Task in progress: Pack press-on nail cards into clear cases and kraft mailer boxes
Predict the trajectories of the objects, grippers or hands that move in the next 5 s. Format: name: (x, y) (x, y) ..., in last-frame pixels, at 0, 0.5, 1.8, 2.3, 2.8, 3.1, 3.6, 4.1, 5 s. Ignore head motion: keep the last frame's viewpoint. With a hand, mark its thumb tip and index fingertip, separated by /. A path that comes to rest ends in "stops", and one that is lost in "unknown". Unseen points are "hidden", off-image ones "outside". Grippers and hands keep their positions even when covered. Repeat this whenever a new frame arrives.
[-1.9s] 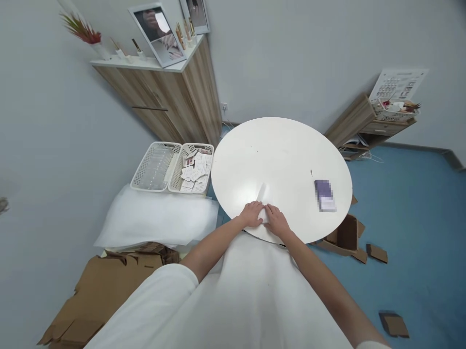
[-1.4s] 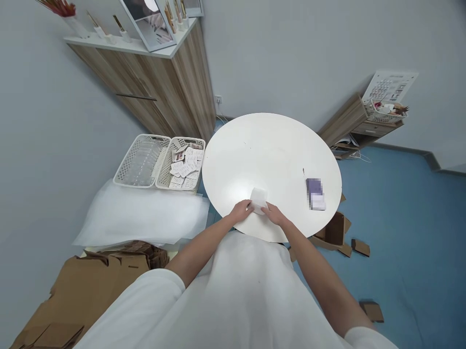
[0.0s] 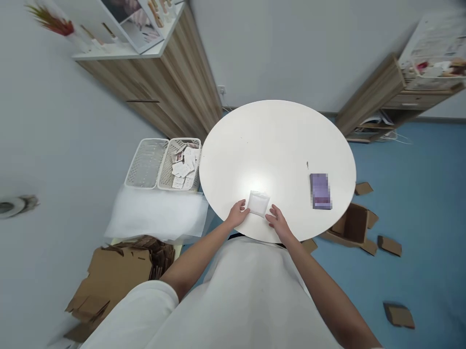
white foam-wrapped packet: (258, 204) (248, 195) (209, 167) stops
kraft mailer box: (113, 279) (113, 279) (113, 279) (113, 279) (113, 279) (113, 279) (127, 277) (111, 284) (122, 276)
left hand: (249, 209)/(246, 200) (245, 207)/(240, 197) (213, 189)/(207, 176) (223, 208)/(224, 202) (197, 234)/(196, 226) (155, 268)/(150, 261) (152, 289)/(144, 283) (131, 295)/(140, 290) (114, 318)/(107, 308)
right hand: (268, 214)/(273, 205) (253, 206)/(255, 196) (213, 179)/(222, 172) (229, 205)/(231, 203) (210, 219)/(211, 215) (175, 242)/(176, 230) (147, 253)/(146, 249) (124, 279)/(129, 266) (125, 265)/(121, 248)

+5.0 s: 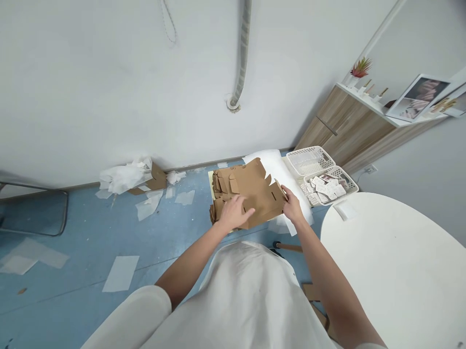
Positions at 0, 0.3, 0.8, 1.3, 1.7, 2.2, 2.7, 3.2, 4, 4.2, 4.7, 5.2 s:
kraft mailer box: (253, 194) (260, 198) (301, 207) (377, 268) (369, 282) (364, 279) (360, 279) (358, 272) (356, 277) (350, 274) (355, 272) (359, 275)
left hand: (252, 212)/(248, 201) (240, 206)/(231, 191) (269, 205)/(271, 200) (346, 239)/(349, 236) (357, 259)/(361, 255) (356, 263)/(358, 248) (344, 278)/(354, 278) (351, 273)/(379, 275) (340, 267)/(348, 241) (332, 254)/(332, 235) (339, 248)/(340, 246) (350, 260)/(348, 251)
right hand: (280, 198)/(281, 187) (289, 200)/(292, 187) (340, 227)/(347, 218) (437, 333)/(423, 319) outside/(410, 336) (406, 341)/(417, 343) (412, 306)/(407, 303) (411, 311)/(400, 301) (361, 306)/(381, 292) (358, 302)/(379, 289) (348, 290)/(376, 283) (343, 282)/(376, 280)

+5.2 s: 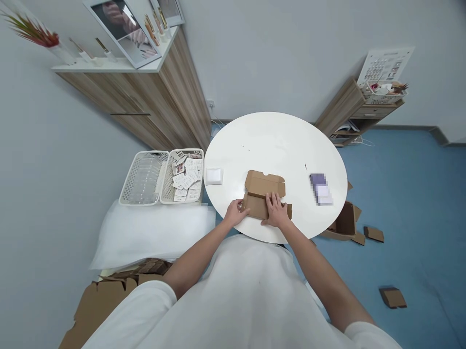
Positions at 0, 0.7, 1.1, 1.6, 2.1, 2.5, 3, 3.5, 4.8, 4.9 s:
kraft mailer box: (263, 197) (261, 201) (260, 202) (263, 202) (262, 203) (264, 205) (272, 202) (276, 198) (277, 190) (277, 191)
left hand: (247, 209)/(243, 201) (243, 211)/(242, 203) (249, 231)/(248, 197) (253, 228)/(250, 197) (256, 229)/(251, 198) (258, 232)/(252, 201) (267, 229)/(258, 199) (273, 224)/(257, 194) (269, 214)/(256, 197) (269, 214)/(256, 197)
right hand: (261, 222)/(266, 194) (264, 231)/(263, 201) (265, 234)/(262, 203) (286, 216)/(296, 209) (278, 216)/(280, 213) (281, 220)/(281, 216) (288, 216)/(288, 209) (292, 211)/(290, 204) (287, 204)/(295, 193) (288, 204)/(295, 193)

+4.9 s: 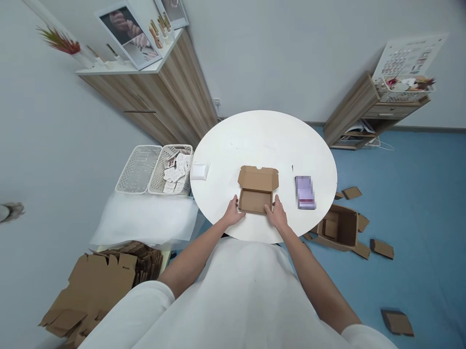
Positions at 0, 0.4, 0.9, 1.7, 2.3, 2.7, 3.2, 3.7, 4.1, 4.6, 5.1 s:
white foam-wrapped packet: (199, 172) (199, 172) (199, 172) (203, 177) (219, 185) (256, 199) (255, 200) stops
kraft mailer box: (256, 191) (257, 190) (257, 190) (257, 190) (257, 190) (257, 190) (257, 190) (257, 190) (256, 190) (256, 191) (254, 201)
left hand: (246, 214)/(237, 196) (243, 216)/(235, 198) (211, 198)/(205, 190) (201, 182)/(199, 178) (211, 189)/(210, 184) (248, 204)/(250, 195) (250, 213)/(252, 201) (240, 189)/(236, 181) (234, 172)/(241, 178) (230, 177)/(243, 182) (229, 186)/(240, 189)
right hand: (267, 206)/(277, 195) (272, 209)/(280, 199) (235, 206)/(237, 198) (207, 180)/(212, 177) (226, 191)/(228, 186) (263, 207)/(263, 201) (261, 210)/(261, 201) (281, 188)/(281, 187) (288, 178)/(274, 180) (286, 183)/(273, 182) (285, 193)/(272, 192)

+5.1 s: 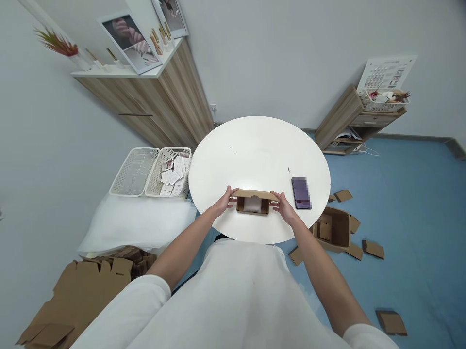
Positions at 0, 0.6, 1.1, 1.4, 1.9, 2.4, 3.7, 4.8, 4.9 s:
kraft mailer box: (253, 202) (253, 206) (253, 205) (252, 206) (254, 200) (255, 199) (252, 201) (253, 217) (254, 222)
left hand: (229, 187)/(240, 190) (241, 211)/(242, 203) (239, 219)/(236, 204) (240, 223)/(237, 204) (240, 200)/(241, 198) (240, 200)/(239, 191) (238, 202)/(237, 196) (243, 208)/(241, 206) (245, 209)/(243, 208)
right hand: (283, 193)/(270, 193) (264, 217)/(265, 208) (265, 222)/(269, 208) (264, 225)/(269, 208) (273, 196)/(268, 197) (273, 195)/(269, 195) (270, 204)/(270, 197) (265, 222)/(273, 216) (269, 224)/(275, 219)

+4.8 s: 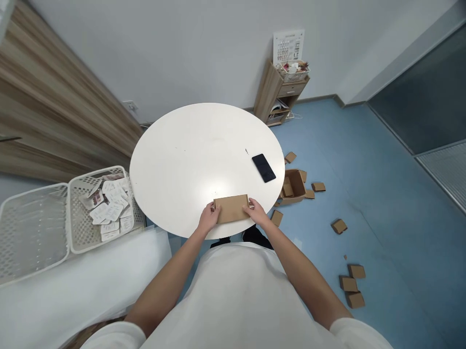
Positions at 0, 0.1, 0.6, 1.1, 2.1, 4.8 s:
kraft mailer box: (232, 208) (234, 212) (293, 211) (326, 179) hidden hidden
left hand: (219, 205)/(216, 204) (222, 205)/(219, 205) (290, 201)/(281, 199) (320, 191)/(308, 185) (248, 215)/(243, 214) (112, 219)/(112, 210)
right hand: (245, 207)/(249, 198) (248, 207)/(252, 200) (310, 210)/(307, 207) (332, 199)/(333, 198) (260, 178)/(261, 169) (122, 215)/(121, 205)

